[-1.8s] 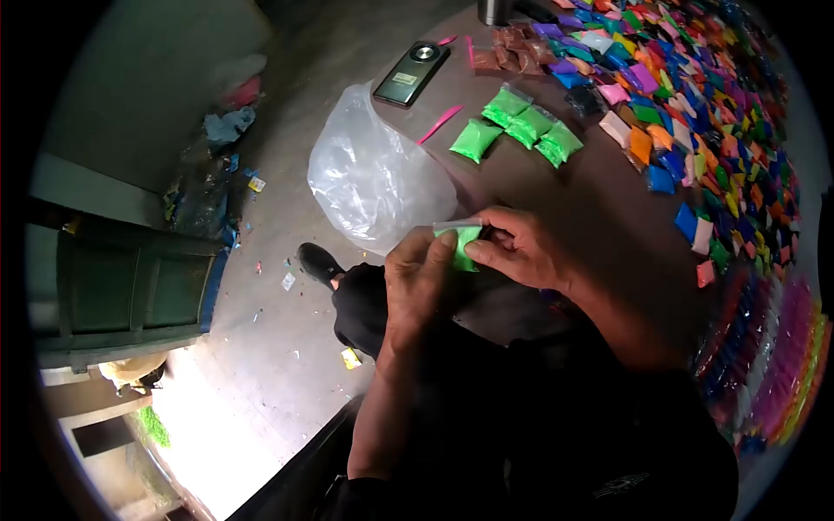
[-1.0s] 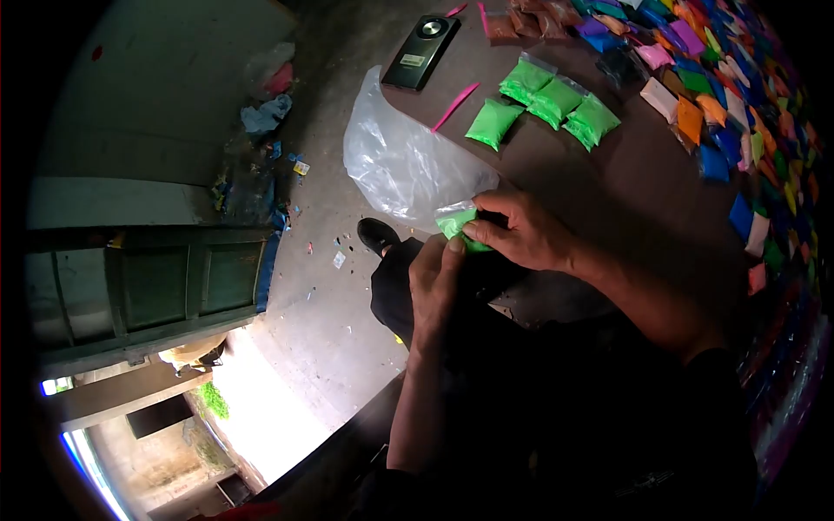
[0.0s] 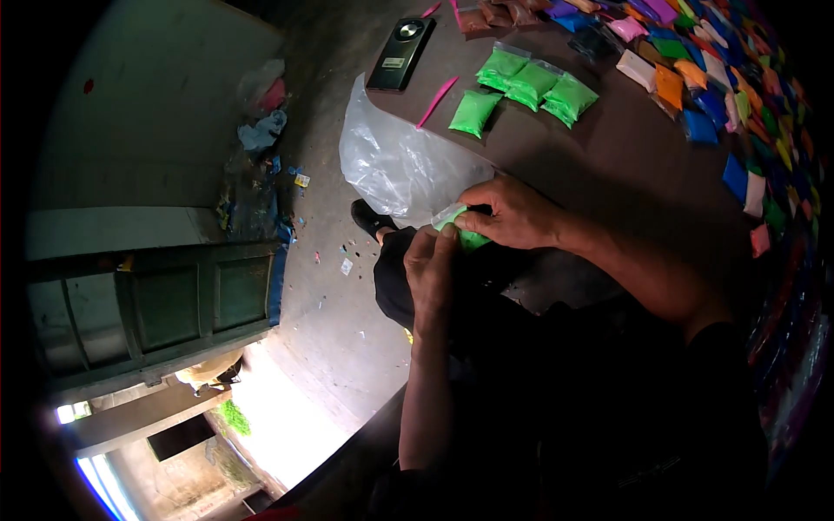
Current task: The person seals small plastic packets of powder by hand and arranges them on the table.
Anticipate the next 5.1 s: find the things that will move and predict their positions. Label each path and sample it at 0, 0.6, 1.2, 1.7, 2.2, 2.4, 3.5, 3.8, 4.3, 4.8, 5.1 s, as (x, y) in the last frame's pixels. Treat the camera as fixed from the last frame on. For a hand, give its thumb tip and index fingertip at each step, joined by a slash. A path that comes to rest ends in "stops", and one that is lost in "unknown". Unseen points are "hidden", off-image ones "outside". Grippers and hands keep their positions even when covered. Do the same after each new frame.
left hand: (448, 228)/(458, 233) (445, 227)/(456, 228) (448, 229)/(457, 219) (451, 223)/(469, 226) (470, 232)/(469, 220) (475, 234)/(472, 222) (449, 222)/(461, 226) stops
right hand: (464, 223)/(475, 217) (466, 229)/(465, 218) (458, 230)/(459, 215) (458, 218)/(459, 216) (462, 217)/(468, 211) (464, 218)/(471, 214) (467, 222)/(467, 212) (470, 224)/(469, 216) (468, 224)/(468, 215) (459, 219)/(462, 213) (468, 200)/(465, 189)

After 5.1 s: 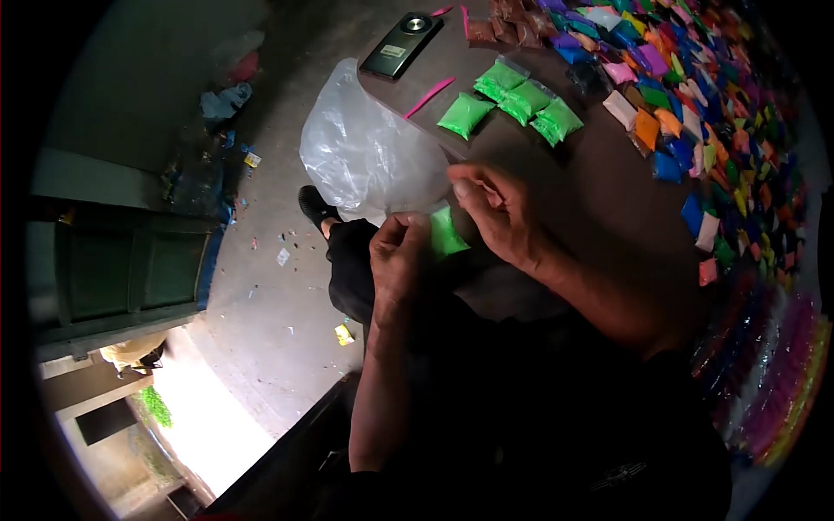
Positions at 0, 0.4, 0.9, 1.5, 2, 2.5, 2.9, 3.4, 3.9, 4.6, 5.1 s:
small clear zip packet with green filling: (444, 231) (431, 236) (436, 253) (430, 267) (429, 269) (431, 274) (449, 255) (525, 250) (556, 252) (550, 246) (553, 252)
left hand: (420, 217)/(428, 221) (404, 219)/(412, 220) (413, 237)/(418, 236) (418, 252)/(425, 251) (418, 251)/(421, 247) (419, 250)/(424, 254) (435, 246)/(438, 252) (509, 248)/(504, 257) (554, 266)/(557, 254) (549, 262)/(547, 265) (553, 271)/(553, 267)
right hand: (455, 194)/(449, 185) (547, 251)/(544, 228) (508, 295)/(512, 261) (439, 277)/(440, 259) (423, 277)/(437, 278) (420, 279)/(430, 285) (449, 268)/(447, 246) (525, 263)/(518, 251) (571, 262)/(562, 244) (560, 246)/(555, 239) (561, 243)/(550, 234)

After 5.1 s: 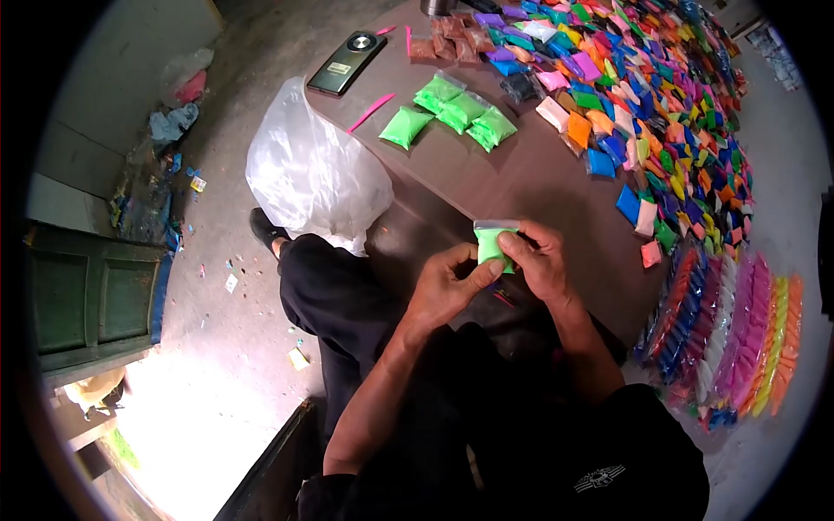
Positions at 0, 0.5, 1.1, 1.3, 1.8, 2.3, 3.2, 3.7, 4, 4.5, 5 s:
small clear zip packet with green filling: (495, 246) (491, 251) (482, 256) (481, 257) (487, 256) (486, 256) (489, 266) (484, 255) (486, 252) (483, 250) (497, 232)
left hand: (497, 264)/(497, 261) (490, 257)/(488, 261) (476, 253)/(475, 253) (476, 254)/(475, 254) (480, 252)/(481, 246) (490, 263)/(487, 252) (475, 258)/(487, 251) (483, 257)/(479, 251) (489, 263)/(487, 257) (481, 250)/(482, 249) (502, 241)/(497, 240)
right hand: (501, 237)/(491, 230) (498, 243)/(490, 234) (491, 249)/(485, 238) (492, 248)/(487, 239) (497, 245)/(492, 239) (495, 250)/(491, 243) (501, 255)/(492, 234) (505, 252)/(489, 251) (506, 242)/(494, 240) (499, 247)/(491, 238) (510, 231)/(502, 217)

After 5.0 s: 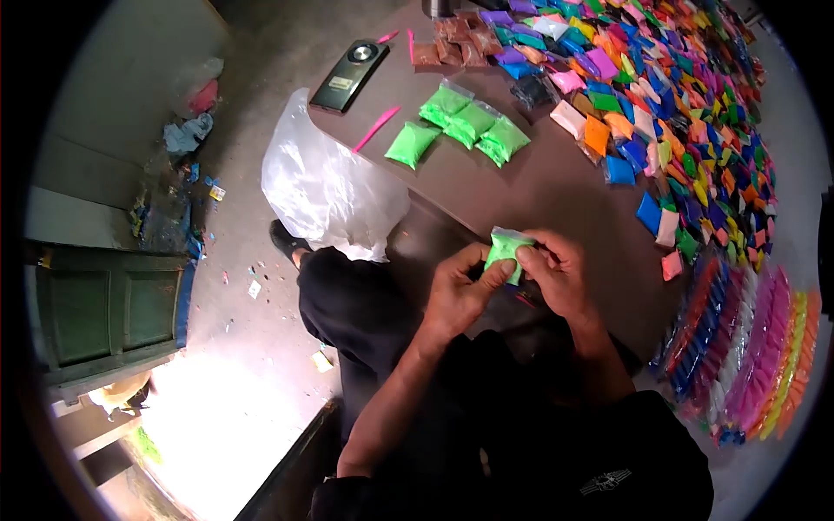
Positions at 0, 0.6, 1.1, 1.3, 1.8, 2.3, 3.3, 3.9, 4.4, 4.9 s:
small clear zip packet with green filling: (507, 255) (546, 230) (553, 224) (551, 227) (557, 254) (562, 260) (571, 262) (562, 255) (565, 258) (582, 269)
pink plastic sculpting tool: (377, 128) (377, 128) (376, 120) (489, 189) (530, 235) (541, 233) (530, 236) (523, 234) (513, 234) (569, 276)
left hand: (512, 266)/(508, 263) (383, 147)/(378, 139) (370, 121)/(371, 124) (476, 197)/(482, 187) (529, 238)/(524, 235) (553, 239)/(545, 235) (535, 239)/(526, 237) (529, 238)/(518, 239) (516, 238)/(505, 236) (572, 278)/(565, 273)
right hand: (521, 255)/(513, 240) (555, 225)/(562, 205) (545, 261)/(558, 229) (547, 259)/(555, 234) (552, 285)/(560, 263) (556, 286)/(563, 267) (567, 288)/(572, 271) (561, 284)/(568, 265) (565, 284)/(575, 263) (592, 290)/(604, 274)

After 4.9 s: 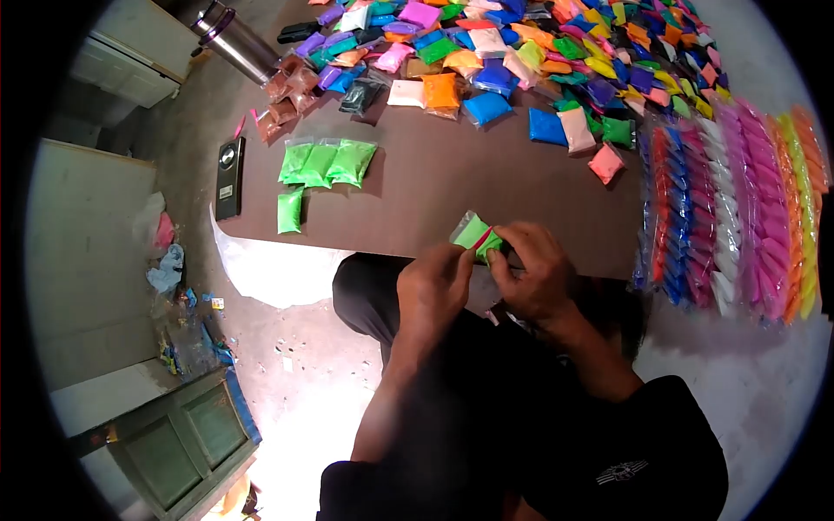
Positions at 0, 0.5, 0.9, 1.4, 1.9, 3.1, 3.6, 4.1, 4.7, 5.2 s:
pink plastic sculpting tool: (474, 246) (446, 229) (438, 221) (451, 226) (479, 199) (468, 254) (467, 252) (460, 252) (432, 246) (430, 244)
left hand: (467, 252)/(460, 250) (441, 234)/(431, 239) (430, 226)/(421, 232) (442, 234)/(437, 236) (475, 202)/(465, 203) (460, 256)/(448, 261) (460, 258)/(448, 263) (453, 257)/(441, 263) (431, 251)/(422, 260) (428, 252)/(419, 260)
right hand: (500, 250)/(501, 229) (491, 255)/(498, 253) (490, 247)/(495, 239) (493, 250)/(497, 234) (496, 248)/(501, 236) (495, 238)/(495, 227) (494, 236)/(494, 231) (494, 235)/(495, 229) (487, 241)/(486, 229) (488, 237)/(487, 228)

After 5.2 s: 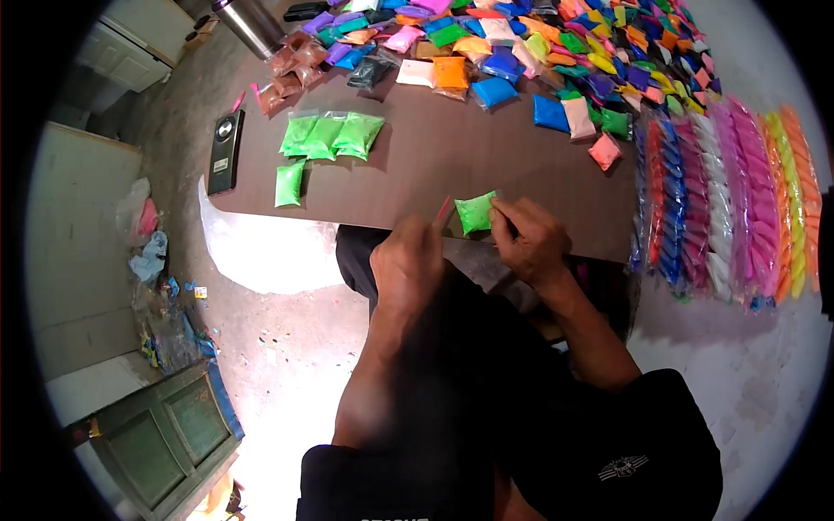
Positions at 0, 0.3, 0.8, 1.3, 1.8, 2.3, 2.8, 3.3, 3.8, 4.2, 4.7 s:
small clear zip packet with green filling: (476, 214) (476, 213) (475, 213) (474, 203) (473, 203) (468, 202) (336, 196) (317, 186) (314, 179) (313, 170) (318, 167)
pink plastic sculpting tool: (438, 218) (453, 223) (445, 223) (437, 219) (393, 208) (250, 195) (253, 162) stops
left hand: (435, 226)/(426, 233) (447, 229)/(438, 234) (441, 225)/(430, 234) (432, 224)/(426, 231) (390, 217)/(385, 222) (248, 200)/(251, 205) (253, 164)/(252, 170) stops
right hand: (497, 212)/(496, 203) (497, 212)/(497, 204) (495, 214)/(498, 207) (492, 211)/(500, 213) (490, 211)/(500, 211) (475, 223)/(477, 194) (360, 206)/(335, 192) (327, 209)/(313, 189) (326, 203)/(314, 180) (326, 194)/(321, 178) (331, 204)/(330, 196)

